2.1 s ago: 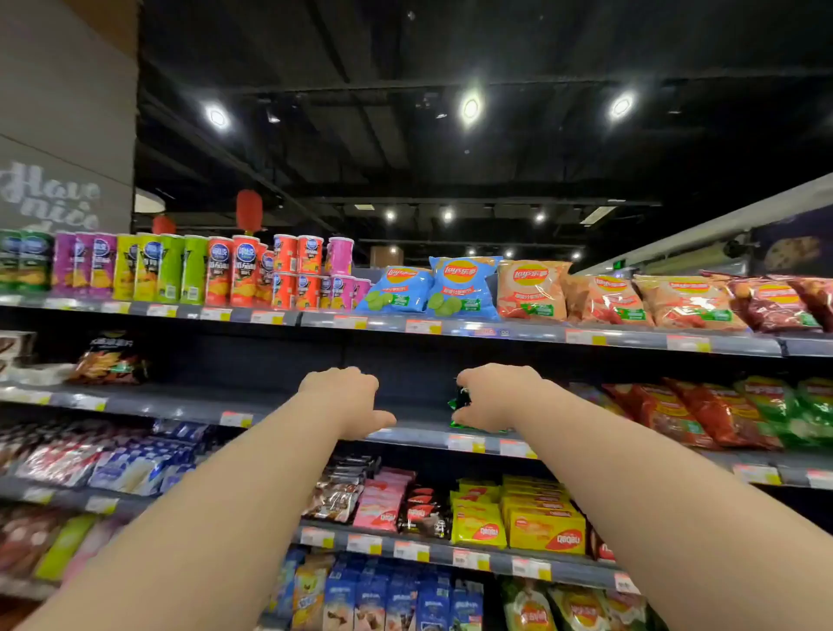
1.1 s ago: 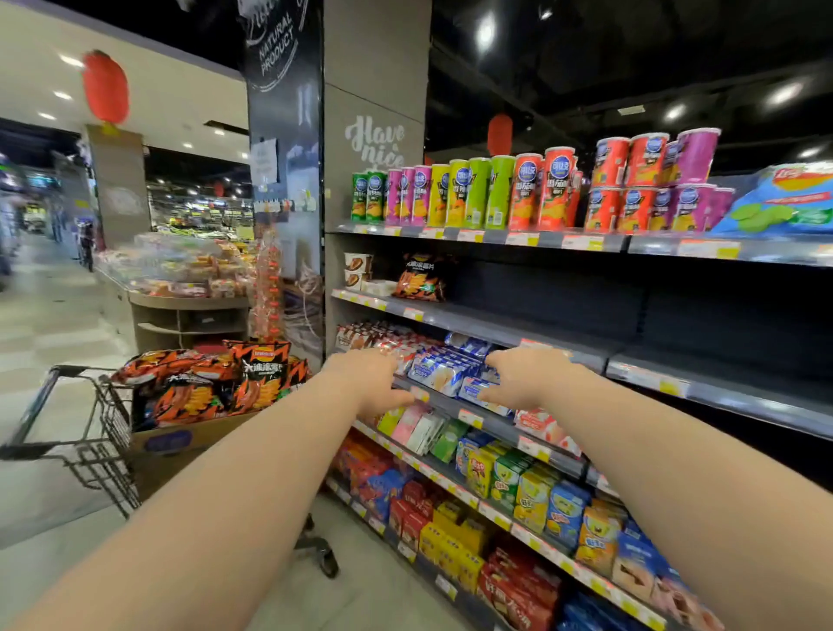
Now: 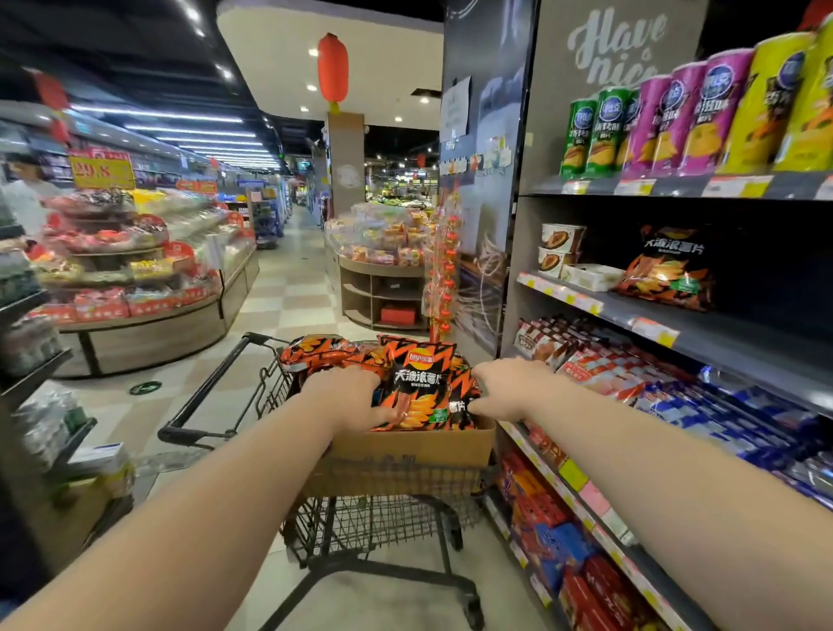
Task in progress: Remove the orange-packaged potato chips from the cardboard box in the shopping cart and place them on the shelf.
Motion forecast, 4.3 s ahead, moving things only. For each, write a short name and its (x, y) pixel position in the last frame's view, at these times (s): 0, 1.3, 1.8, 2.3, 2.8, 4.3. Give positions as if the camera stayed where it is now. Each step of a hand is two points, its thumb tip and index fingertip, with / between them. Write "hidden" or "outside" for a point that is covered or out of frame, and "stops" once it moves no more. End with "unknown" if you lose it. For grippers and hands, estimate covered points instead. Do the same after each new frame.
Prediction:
orange and black Lay's chip bag: (416, 384) (416, 381) (414, 391) (417, 371) (408, 337) (426, 296)
orange and black Lay's chip bag: (325, 353) (325, 353) (325, 353) (312, 347) (322, 355) (353, 299)
left hand: (400, 407)/(378, 379) (395, 352)/(383, 341) (378, 347)/(366, 340) (361, 336)/(353, 333) (320, 330)/(301, 330) (346, 290)/(327, 275)
right hand: (463, 401)/(471, 371) (439, 376)/(453, 363) (432, 389)/(448, 374) (433, 352)/(432, 350) (421, 310)/(421, 316) (444, 272)/(451, 281)

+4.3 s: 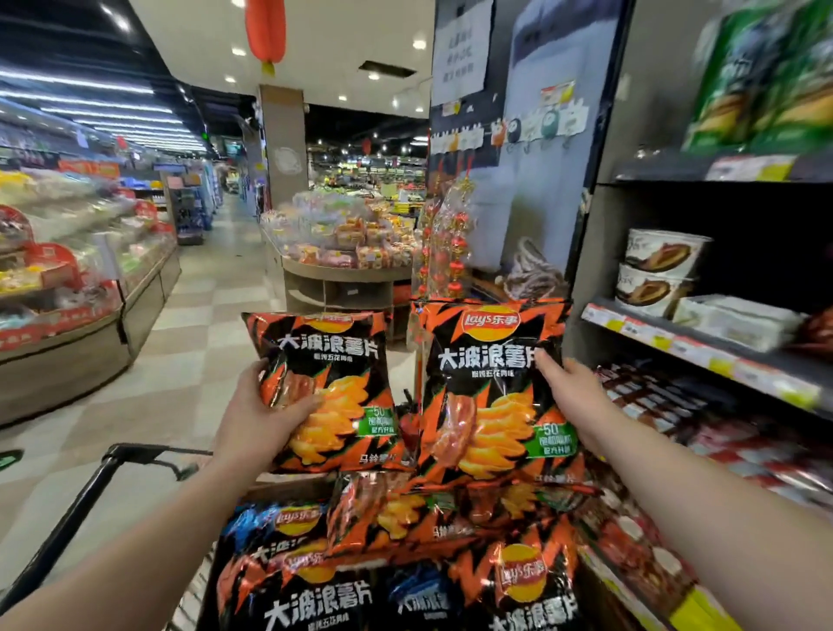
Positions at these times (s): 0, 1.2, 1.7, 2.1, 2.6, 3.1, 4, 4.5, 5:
orange and black Lay's chip bag: (495, 394) outside outside outside outside outside hidden hidden hidden
orange and black Lay's chip bag: (328, 390) outside outside outside outside outside outside outside outside
left hand: (322, 396)/(271, 358) outside/(820, 316) outside/(828, 276) outside/(816, 266) outside outside outside outside outside
right hand: (535, 346)/(533, 355) outside outside outside outside outside outside outside outside

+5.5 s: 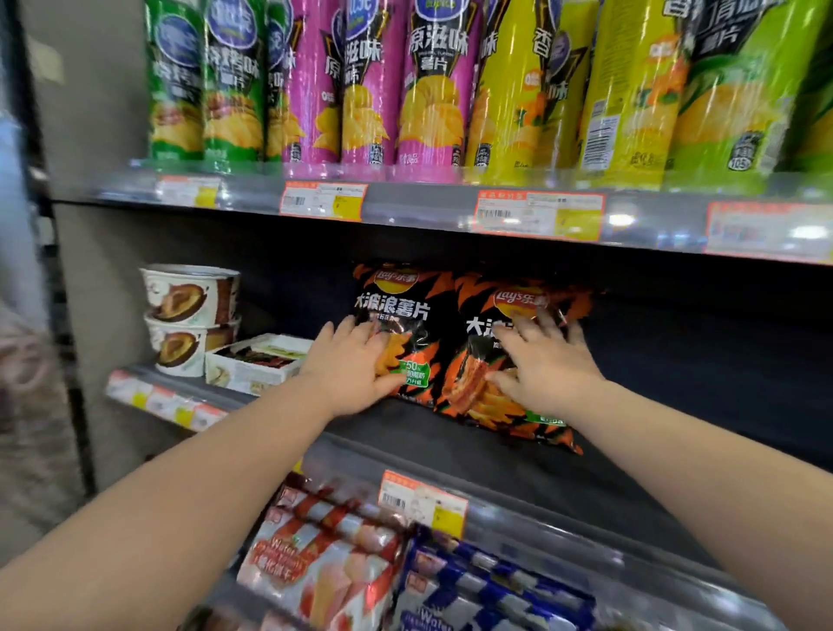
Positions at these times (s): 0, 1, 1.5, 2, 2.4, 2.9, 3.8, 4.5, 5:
orange and black Lay's chip bag: (505, 358) hidden hidden hidden hidden hidden hidden (477, 479) hidden
orange and black Lay's chip bag: hidden hidden hidden hidden outside outside hidden outside (226, 495)
orange and black Lay's chip bag: hidden outside outside outside outside outside outside outside (557, 467)
right hand: (483, 365)/(491, 317) outside unknown

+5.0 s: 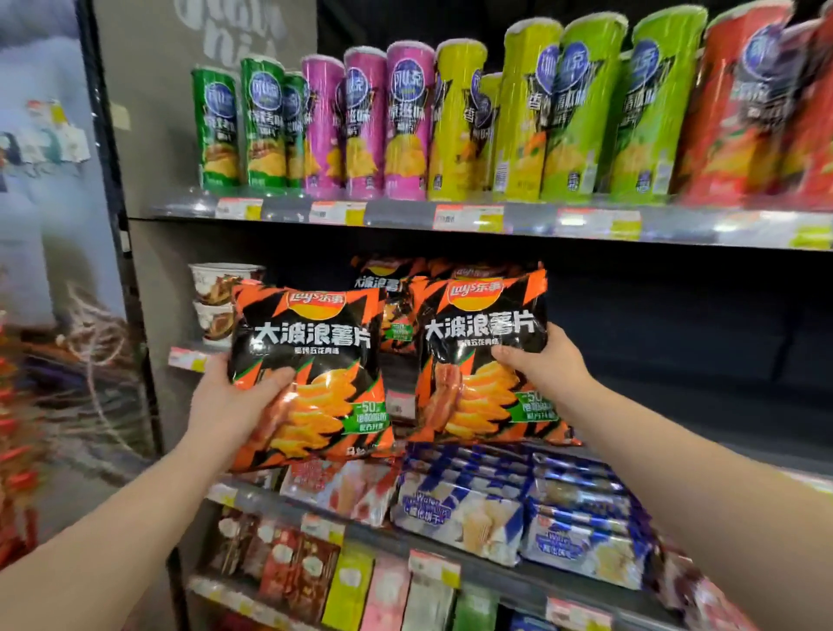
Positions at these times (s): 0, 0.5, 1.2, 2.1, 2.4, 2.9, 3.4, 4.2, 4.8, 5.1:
orange and black Lay's chip bag: (312, 375) (331, 335) (355, 304) (368, 317) (359, 314) (371, 286) stops
orange and black Lay's chip bag: (485, 360) (480, 323) (483, 343) (490, 344) (483, 339) (465, 317) stops
left hand: (287, 371)/(256, 357) (307, 333)/(276, 319) (335, 302)/(315, 285) (354, 317)/(332, 282) (341, 313)/(316, 281) (266, 403)/(227, 355) outside unknown
right hand: (491, 346)/(518, 328) (493, 308)/(525, 291) (473, 327)/(503, 315) (470, 327)/(510, 314) (465, 318)/(500, 279) (368, 370)/(365, 323) (133, 598)/(109, 528) outside outside outside

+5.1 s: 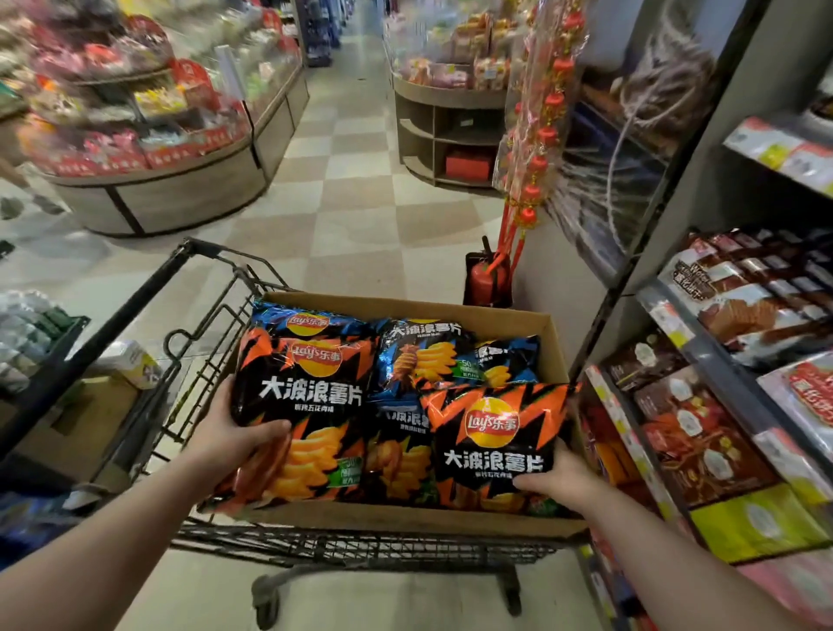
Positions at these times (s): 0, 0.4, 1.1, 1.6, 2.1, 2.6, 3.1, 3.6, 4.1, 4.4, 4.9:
orange and black Lay's chip bag: (302, 419) (311, 408) (289, 513) hidden hidden hidden hidden hidden hidden hidden hidden
orange and black Lay's chip bag: (492, 446) (503, 418) (716, 576) hidden hidden hidden hidden hidden hidden hidden hidden
left hand: (290, 431)/(247, 380) (296, 421)/(248, 364) (299, 471)/(241, 351) outside/(681, 495) unknown
right hand: (511, 486)/(528, 437) (516, 428)/(537, 399) (762, 574)/outside unknown

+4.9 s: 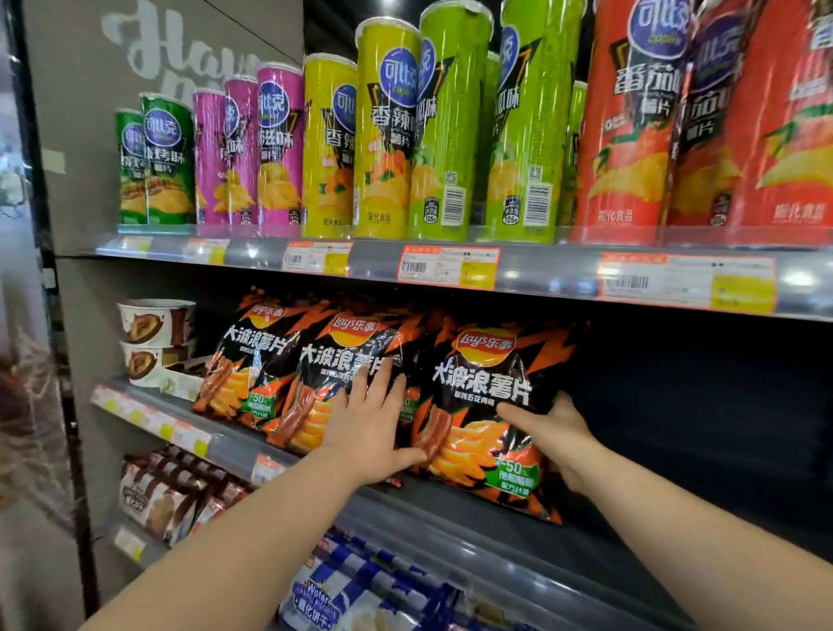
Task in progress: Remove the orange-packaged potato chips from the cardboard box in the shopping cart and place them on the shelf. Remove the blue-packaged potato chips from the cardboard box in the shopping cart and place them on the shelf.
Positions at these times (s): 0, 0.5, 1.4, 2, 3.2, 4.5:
left hand: (427, 448)/(402, 368) (419, 450)/(402, 372) (78, 615)/(25, 508) unknown
right hand: (496, 405)/(529, 392) (494, 399)/(562, 367) (149, 534)/(144, 447) outside outside outside

